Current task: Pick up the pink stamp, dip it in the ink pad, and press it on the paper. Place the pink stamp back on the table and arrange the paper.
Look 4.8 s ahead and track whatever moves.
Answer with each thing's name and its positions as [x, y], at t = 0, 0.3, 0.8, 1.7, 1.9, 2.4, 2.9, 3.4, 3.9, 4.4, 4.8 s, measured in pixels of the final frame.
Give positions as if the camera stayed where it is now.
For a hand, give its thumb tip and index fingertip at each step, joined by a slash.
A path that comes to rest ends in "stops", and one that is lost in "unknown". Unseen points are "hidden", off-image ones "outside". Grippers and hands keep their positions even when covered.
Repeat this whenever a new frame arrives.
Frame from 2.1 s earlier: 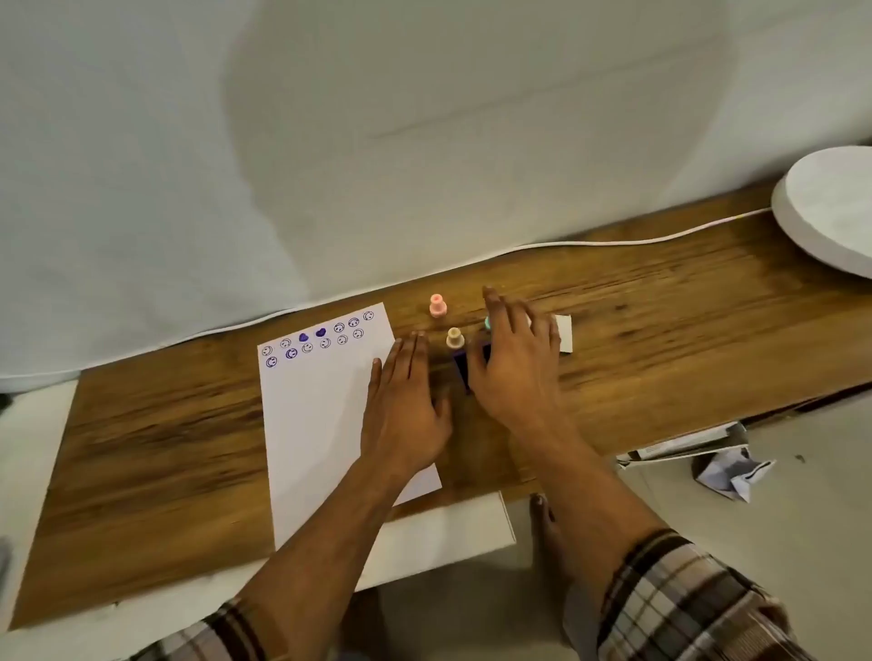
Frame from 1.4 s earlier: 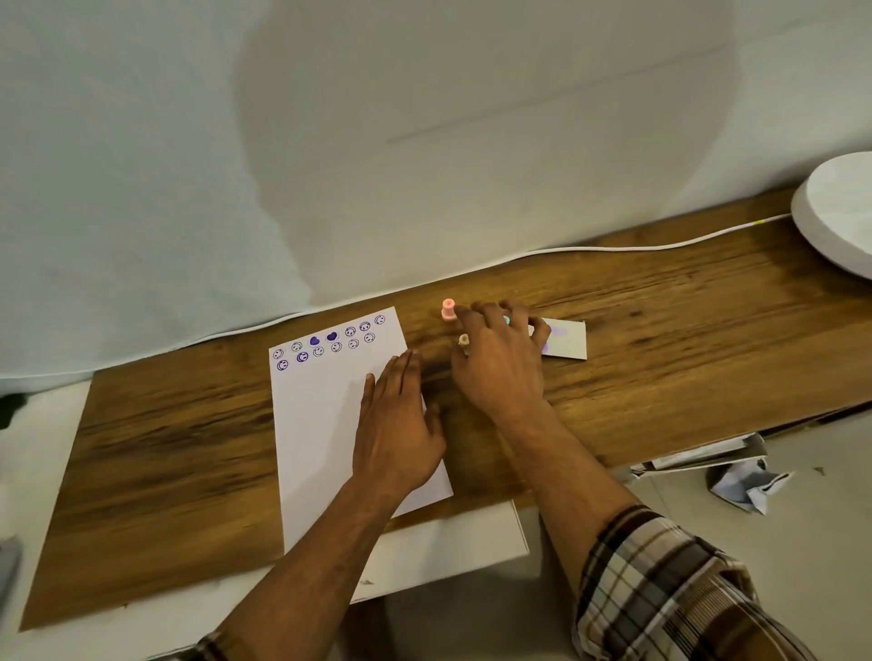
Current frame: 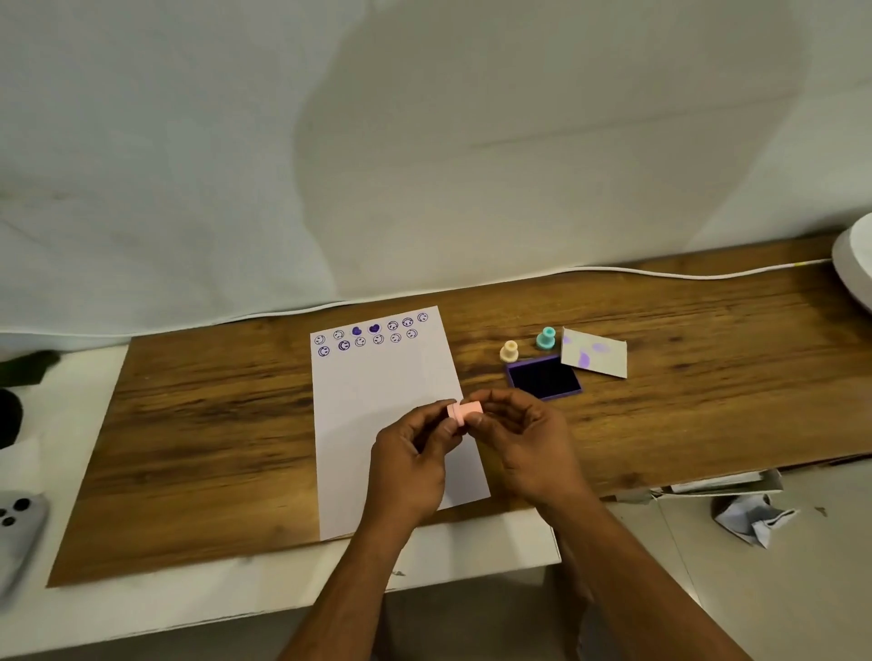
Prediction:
pink stamp: [469, 410] [497, 378] [532, 359] [537, 366] [548, 329] [427, 337] [428, 336] [426, 337] [424, 326] [454, 406] [442, 407]
small pink stamp cap: [454, 413] [432, 404] [420, 406] [414, 413] [409, 411] [408, 421] [407, 420] [407, 421] [406, 424] [408, 407] [426, 411]
left hand: [459, 421]/[457, 401] [433, 412]/[437, 401] [422, 418]/[416, 398] [415, 427]/[408, 404] [413, 427]/[403, 402] [409, 434]/[399, 411] [407, 436]/[401, 411] [405, 435]/[400, 410] [410, 442]/[403, 412] [410, 416]/[407, 395] [427, 423]/[424, 401]
right hand: [469, 418]/[471, 396] [500, 388]/[502, 364] [538, 364]/[542, 348] [539, 366]/[547, 349] [551, 335]/[561, 319] [432, 336]/[430, 319] [434, 335]/[430, 315] [434, 336]/[428, 317] [429, 329]/[423, 317] [454, 414]/[456, 392] [447, 418]/[446, 392]

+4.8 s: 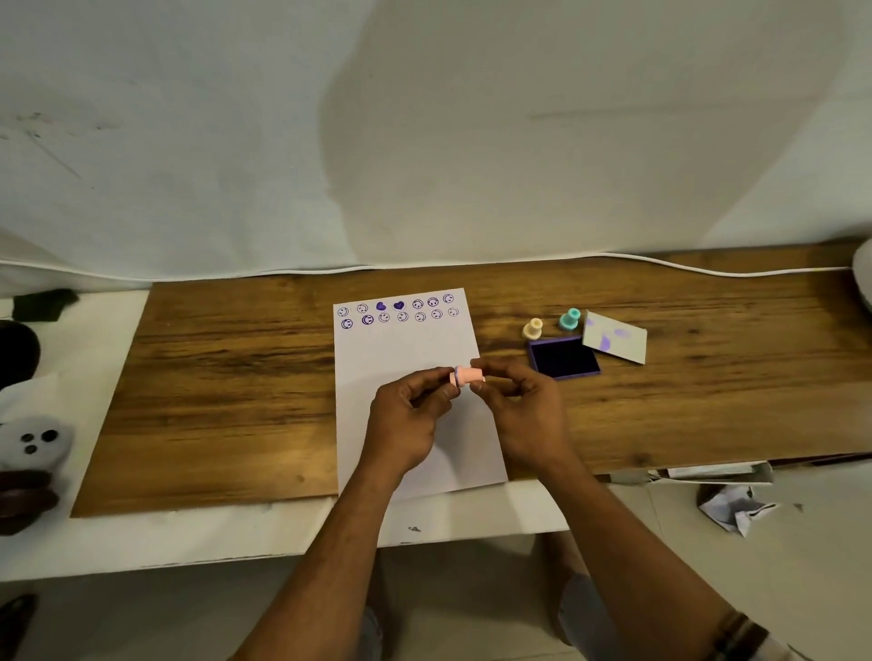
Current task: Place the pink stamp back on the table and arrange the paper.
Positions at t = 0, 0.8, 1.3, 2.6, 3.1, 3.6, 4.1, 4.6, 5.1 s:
pink stamp: [470, 375] [469, 380] [583, 340] hidden [655, 385] stops
small pink stamp cap: [454, 377] [455, 380] [576, 344] hidden [649, 389] stops
ink-stained white ink pad lid: [614, 338] [614, 338] [614, 338] [614, 327] [565, 356] [562, 356] [570, 358] stops
left hand: [454, 389]/[451, 368] [454, 387]/[448, 367] [444, 381]/[437, 357] [441, 384]/[433, 358] [436, 379]/[427, 354] [436, 380]/[425, 354] [398, 385]/[348, 354] [397, 381]/[350, 349] [407, 357]/[352, 335]
right hand: [473, 386]/[474, 361] [471, 383]/[472, 366] [577, 341]/[589, 327] [584, 324]/[644, 305] [534, 359]/[595, 327] [535, 359]/[591, 328] [431, 421]/[459, 365] stops

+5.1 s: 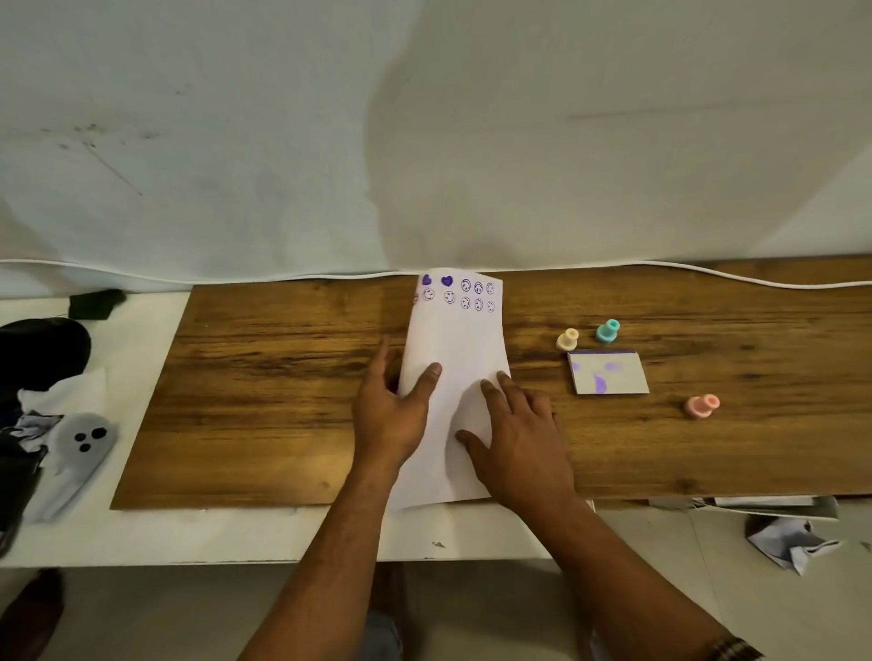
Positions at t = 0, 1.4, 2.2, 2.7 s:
left hand: [436, 366]/[381, 341] [380, 365]/[375, 357] [406, 395]/[402, 359] [423, 407]/[404, 364]
right hand: [454, 428]/[487, 379] [518, 375]/[523, 369] [501, 416]/[508, 380] [497, 422]/[503, 381]

